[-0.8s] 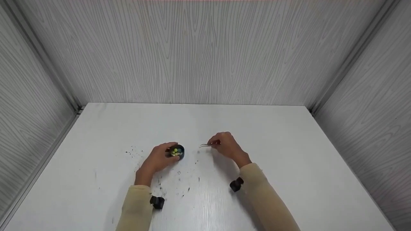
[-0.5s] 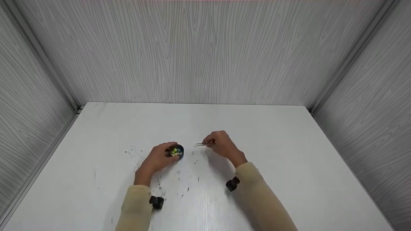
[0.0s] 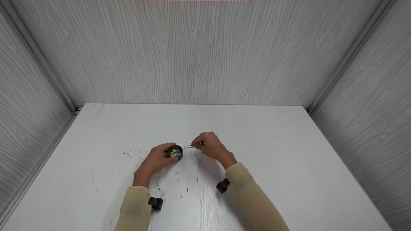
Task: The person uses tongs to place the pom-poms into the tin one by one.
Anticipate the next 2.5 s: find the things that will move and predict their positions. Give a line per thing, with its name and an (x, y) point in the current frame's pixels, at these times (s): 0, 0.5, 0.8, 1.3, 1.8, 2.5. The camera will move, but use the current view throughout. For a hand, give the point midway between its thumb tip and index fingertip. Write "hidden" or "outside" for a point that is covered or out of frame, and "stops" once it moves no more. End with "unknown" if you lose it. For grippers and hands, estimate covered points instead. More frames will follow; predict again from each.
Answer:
metal tweezers: (194, 146) (188, 147) (187, 148) (190, 147) (210, 144) (231, 143)
right hand: (191, 142) (185, 143) (185, 143) (187, 143) (207, 141) (228, 141)

